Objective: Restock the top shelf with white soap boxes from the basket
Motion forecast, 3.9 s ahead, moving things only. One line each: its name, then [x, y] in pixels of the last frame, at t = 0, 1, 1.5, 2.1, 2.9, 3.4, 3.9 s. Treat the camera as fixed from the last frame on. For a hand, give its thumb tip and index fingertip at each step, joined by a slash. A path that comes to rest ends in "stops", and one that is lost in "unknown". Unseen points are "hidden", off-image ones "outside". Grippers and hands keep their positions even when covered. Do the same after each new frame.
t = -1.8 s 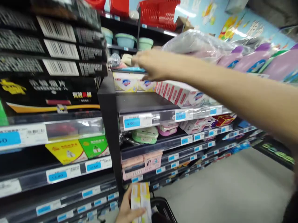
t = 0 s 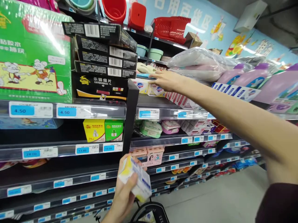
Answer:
white and yellow soap box: [136, 178] [150, 86] [142, 85] hidden hidden hidden hidden
left hand: [134, 171]/[129, 156] [158, 183]/[163, 173] [167, 193]/[174, 191] outside outside outside outside

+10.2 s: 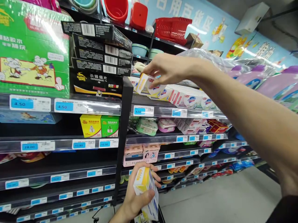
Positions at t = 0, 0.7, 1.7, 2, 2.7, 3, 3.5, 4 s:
white and yellow soap box: [148, 84] [139, 88] [137, 85] hidden hidden hidden hidden hidden
white and yellow soap box: [147, 191] [144, 178] [142, 105] [142, 91] hidden hidden hidden hidden
left hand: [153, 192]/[151, 167] [147, 176]/[144, 158] [148, 177]/[146, 162] [141, 177]/[144, 170] outside outside outside outside
right hand: [145, 92]/[148, 86] [135, 89]/[134, 83] unknown

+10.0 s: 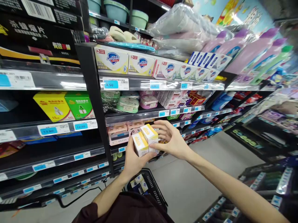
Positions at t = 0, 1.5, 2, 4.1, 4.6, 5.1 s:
white and yellow soap box: [150, 136] [142, 61] [139, 63] hidden hidden hidden
white and yellow soap box: [140, 144] [118, 134] [100, 93] hidden hidden hidden
left hand: [156, 151]/[143, 138] [134, 144]/[130, 118] [111, 87]/[115, 75] [150, 163]/[152, 162] [141, 183]/[141, 173] [139, 184]/[139, 177]
right hand: [149, 148]/[152, 126] [140, 60]/[134, 52] [140, 66]/[132, 55] unknown

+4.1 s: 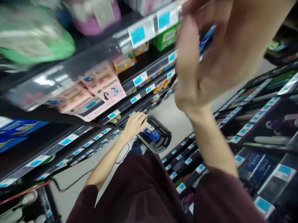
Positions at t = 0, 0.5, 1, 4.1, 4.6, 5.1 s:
left hand: [144, 123]/[146, 120] [147, 128]/[144, 122] [145, 129]/[144, 125] unknown

